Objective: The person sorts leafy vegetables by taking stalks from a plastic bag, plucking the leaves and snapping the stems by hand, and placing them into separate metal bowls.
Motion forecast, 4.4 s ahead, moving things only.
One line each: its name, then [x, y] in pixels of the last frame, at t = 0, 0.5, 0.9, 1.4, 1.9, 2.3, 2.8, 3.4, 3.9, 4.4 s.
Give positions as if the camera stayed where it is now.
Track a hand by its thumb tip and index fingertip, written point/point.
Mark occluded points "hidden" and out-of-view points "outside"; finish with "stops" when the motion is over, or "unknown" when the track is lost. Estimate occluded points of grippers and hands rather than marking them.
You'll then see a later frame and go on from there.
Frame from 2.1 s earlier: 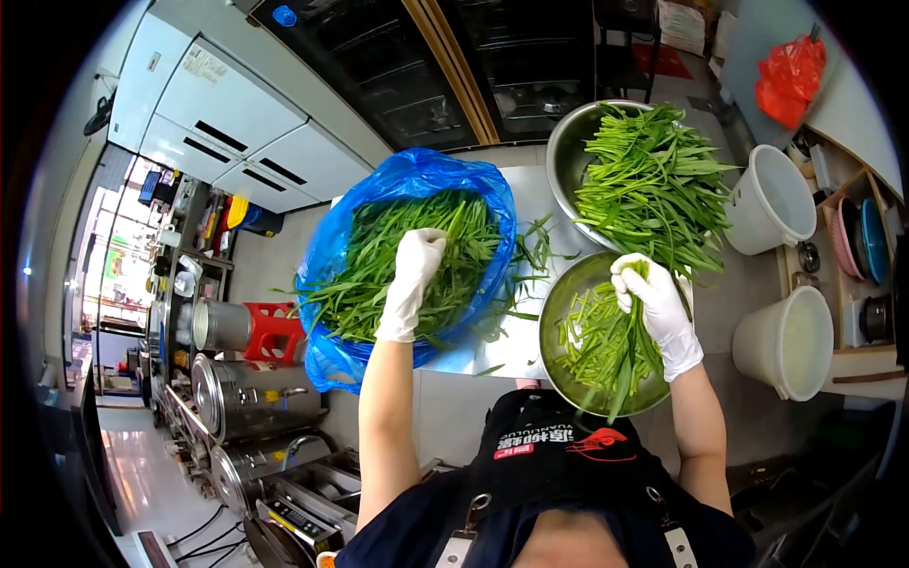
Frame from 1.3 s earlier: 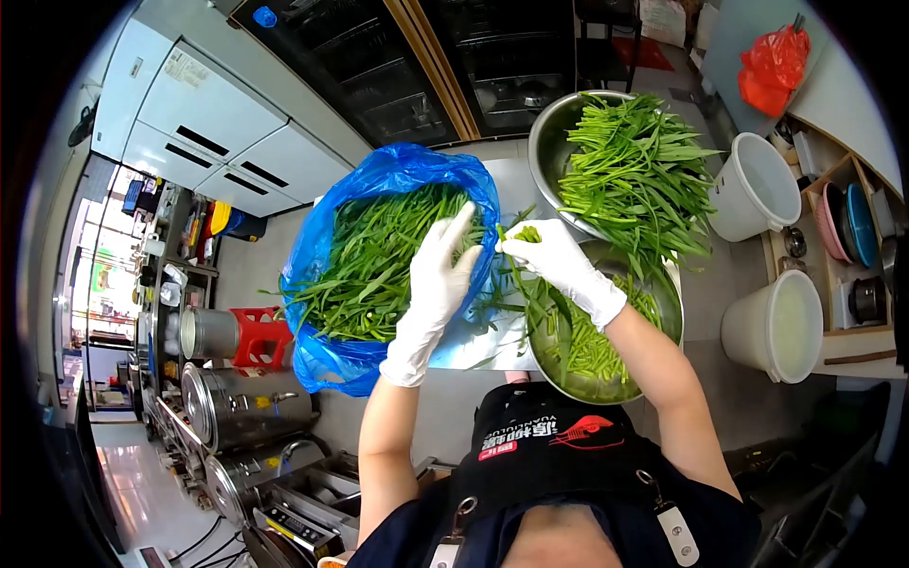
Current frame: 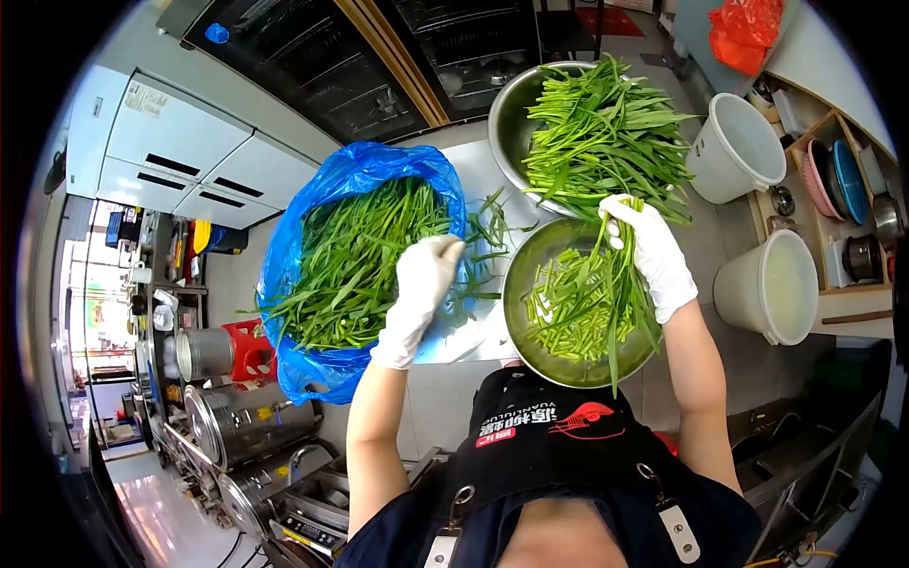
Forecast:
bunch of leafy greens: [619, 273] [598, 280] [598, 280] [540, 285] [501, 296] [513, 283] [541, 278] [540, 252] [633, 246] [629, 281]
leafy green stalk: hidden hidden [394, 220] [348, 213] [397, 226] [430, 216] [457, 230] [456, 278] hidden hidden
left hand: [460, 245]/[454, 241] [388, 213]/[386, 211] [395, 221]/[394, 217] [328, 201]/[337, 194] [392, 224]/[394, 228] [349, 224]/[329, 198] [403, 265]/[412, 254] [434, 284]/[447, 277] [510, 307]/[515, 299] [392, 243]/[388, 243]
right hand: [612, 201]/[607, 208] [589, 216]/[582, 224] [590, 225]/[583, 231] [487, 237]/[488, 243] [436, 259]/[443, 253] [470, 251]/[479, 247] [500, 212]/[503, 219] [459, 282]/[449, 271] [631, 197]/[619, 191] [637, 229]/[627, 231]

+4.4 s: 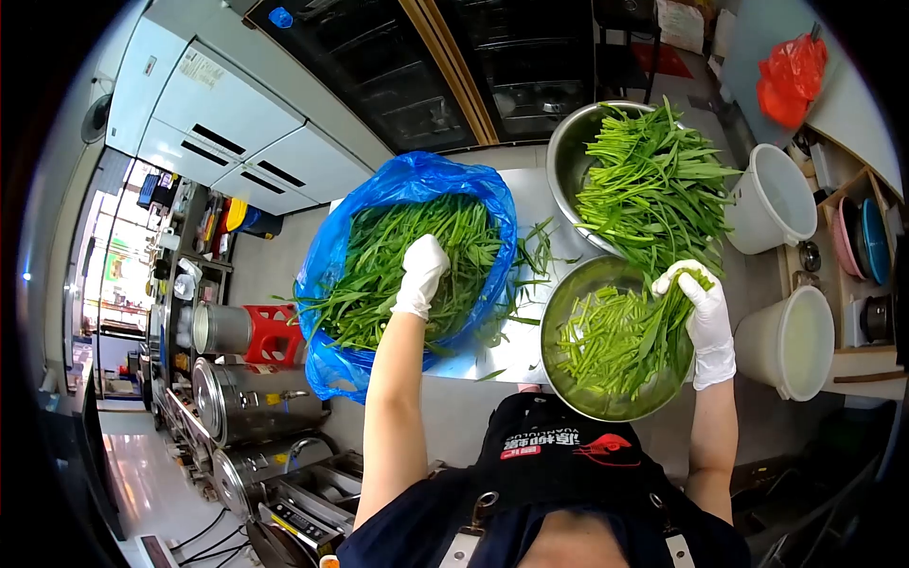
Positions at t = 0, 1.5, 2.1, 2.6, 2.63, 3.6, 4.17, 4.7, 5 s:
bunch of leafy greens: [668, 324] [547, 324] [596, 330] [610, 337] [610, 337] [563, 318] [569, 300] [591, 280] [633, 292]
leafy green stalk: hidden [461, 207] [499, 250] [507, 262] [507, 262] [471, 276] [492, 274] [509, 299] hidden
left hand: [439, 255]/[434, 255] [474, 238]/[481, 230] [415, 217]/[428, 182] [401, 236]/[421, 212] [401, 236]/[421, 212] [399, 262]/[421, 231] [423, 280]/[440, 260] [493, 309]/[505, 298] [546, 339]/[555, 322]
right hand: [682, 276]/[672, 277] [496, 269]/[499, 277] [553, 301]/[552, 305] [561, 299]/[565, 307] [561, 299]/[564, 307] [504, 280]/[502, 271] [546, 239]/[544, 242] [514, 307]/[514, 300] [628, 242]/[621, 239]

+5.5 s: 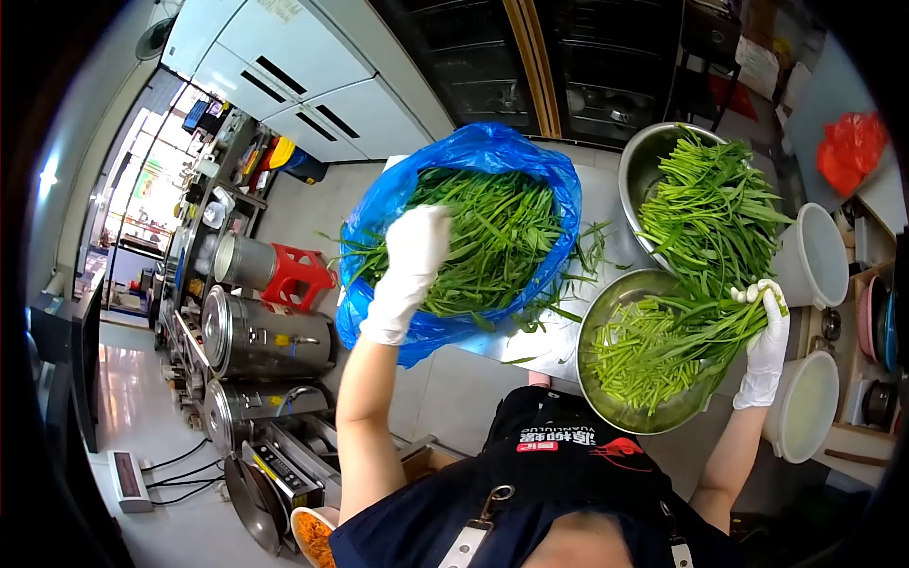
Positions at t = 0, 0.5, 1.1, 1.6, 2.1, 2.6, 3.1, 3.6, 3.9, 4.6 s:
bunch of leafy greens: [717, 329] [695, 335] [662, 341] [585, 364] [610, 354] [617, 354] [647, 331] [645, 287] [645, 280] [654, 307]
leafy green stalk: hidden [384, 237] [366, 236] [546, 275] [589, 263] [554, 266] [553, 279] [545, 276] [547, 274] [527, 273]
left hand: [447, 220]/[446, 216] [365, 245]/[363, 248] [323, 267]/[317, 266] [536, 322]/[532, 323] [527, 337]/[525, 329] [492, 262]/[499, 236] [508, 277]/[507, 267] [533, 293]/[536, 251] [535, 294]/[547, 252] [462, 265]/[465, 255]
right hand: [767, 290]/[759, 284] [740, 284]/[731, 282] [677, 275]/[668, 274] [552, 298]/[549, 299] [581, 297]/[582, 305] [570, 321]/[572, 322] [592, 310]/[596, 301] [548, 290]/[546, 282] [547, 295]/[553, 287] [580, 281]/[581, 277]

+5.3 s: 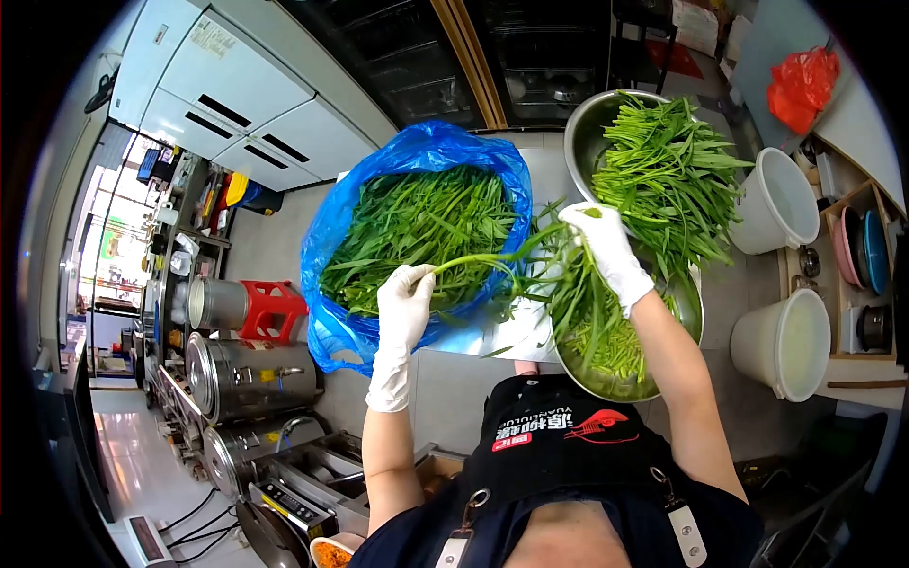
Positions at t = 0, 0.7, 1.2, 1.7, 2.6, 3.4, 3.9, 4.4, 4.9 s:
bunch of leafy greens: [585, 281] [563, 300] [599, 311] [690, 285] [556, 326] [567, 331] [597, 313] [598, 307] [596, 252]
leafy green stalk: [497, 258] [518, 270] [578, 261] hidden hidden hidden hidden hidden hidden
leafy green stalk: hidden hidden hidden hidden [413, 245] [532, 244] [494, 252] [510, 259] [512, 267]
left hand: [432, 277]/[432, 270] [486, 261]/[491, 269] [570, 255]/[572, 246] [504, 230]/[499, 232] [412, 288]/[406, 282] [531, 331]/[529, 314] [422, 243]/[437, 212] [453, 269]/[459, 258] [496, 277]/[494, 276]
right hand: [563, 216]/[561, 216] [511, 263]/[508, 259] [591, 244]/[584, 244] [712, 239]/[708, 236] [521, 276]/[520, 274] [529, 259]/[523, 267] [539, 292]/[536, 287] [559, 260]/[557, 269] [515, 286]/[504, 269]

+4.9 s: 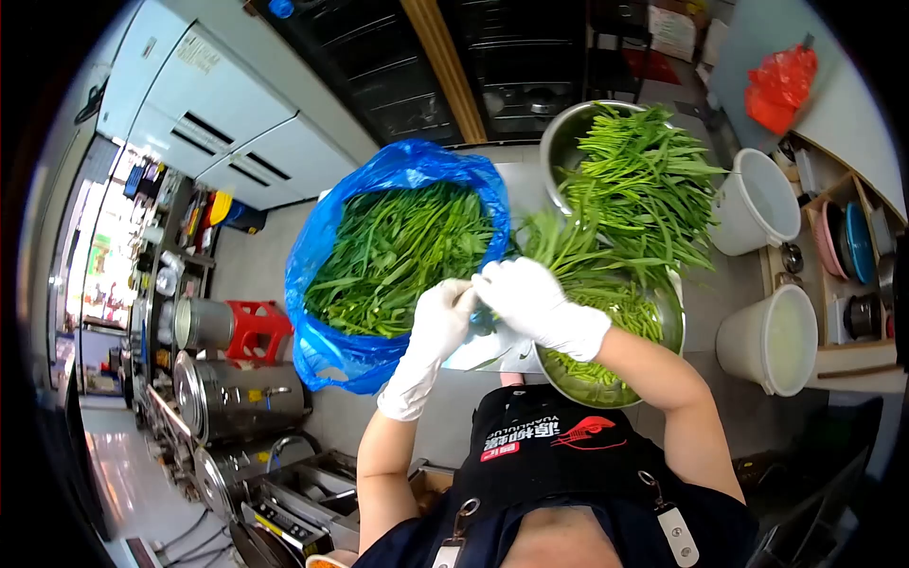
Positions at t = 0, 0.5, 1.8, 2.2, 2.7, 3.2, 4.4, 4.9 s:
bunch of leafy greens: [571, 263] [608, 279] [642, 115] [632, 126] [626, 124] [626, 124] hidden hidden
thick leafy green stalk: hidden hidden hidden hidden hidden hidden [496, 162] [432, 248]
left hand: [475, 292]/[473, 290] [516, 296]/[525, 290] [598, 344]/[603, 322] [555, 327]/[553, 303] [546, 325]/[548, 299] [407, 242]/[408, 246] [390, 236]/[381, 204] [380, 265]/[389, 247]
right hand: [493, 299]/[482, 283] [586, 227]/[578, 225] [602, 100]/[612, 84] [616, 137]/[627, 120] [624, 125]/[628, 105] [594, 160]/[588, 138] [468, 167]/[451, 164] [461, 236]/[451, 189]

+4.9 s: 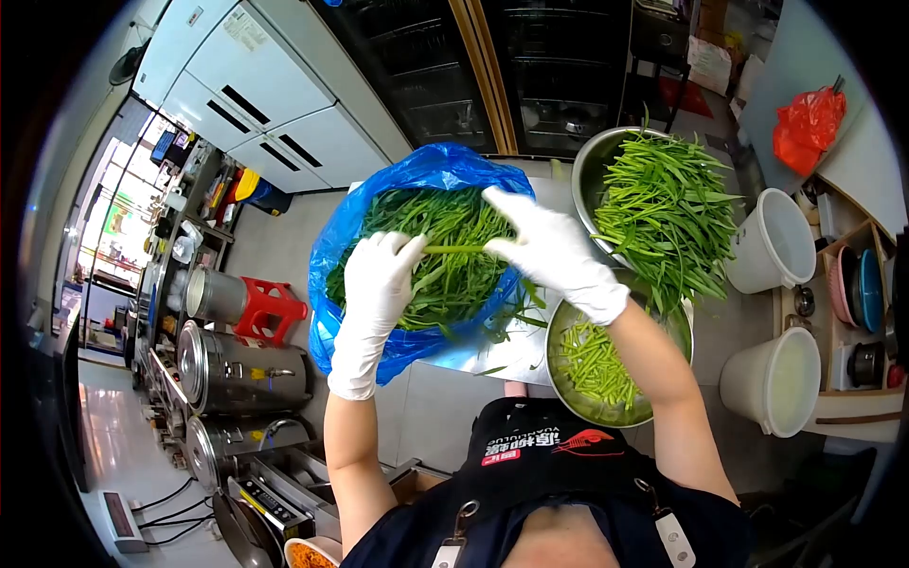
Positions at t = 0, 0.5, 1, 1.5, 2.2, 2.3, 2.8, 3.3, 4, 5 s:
thick leafy green stalk: [466, 248] [474, 283] [501, 281] [522, 289] [558, 304] [629, 361] [674, 347] [674, 367] [666, 371] [651, 383]
left hand: [413, 258]/[424, 242] [397, 308]/[401, 291] [430, 312]/[430, 300] [448, 311]/[448, 301] [525, 315]/[527, 303] [533, 317]/[535, 301] [419, 231]/[412, 214] [402, 223]/[401, 227] [396, 289]/[394, 267] [407, 253]/[404, 250]
right hand: [495, 241]/[490, 195] [540, 268]/[535, 259] [539, 272]/[536, 277] [556, 234]/[549, 232] [567, 298]/[561, 301] [639, 265]/[633, 268] [678, 286]/[669, 284] [674, 300]/[666, 297] [665, 307]/[658, 304] [645, 317]/[637, 315]

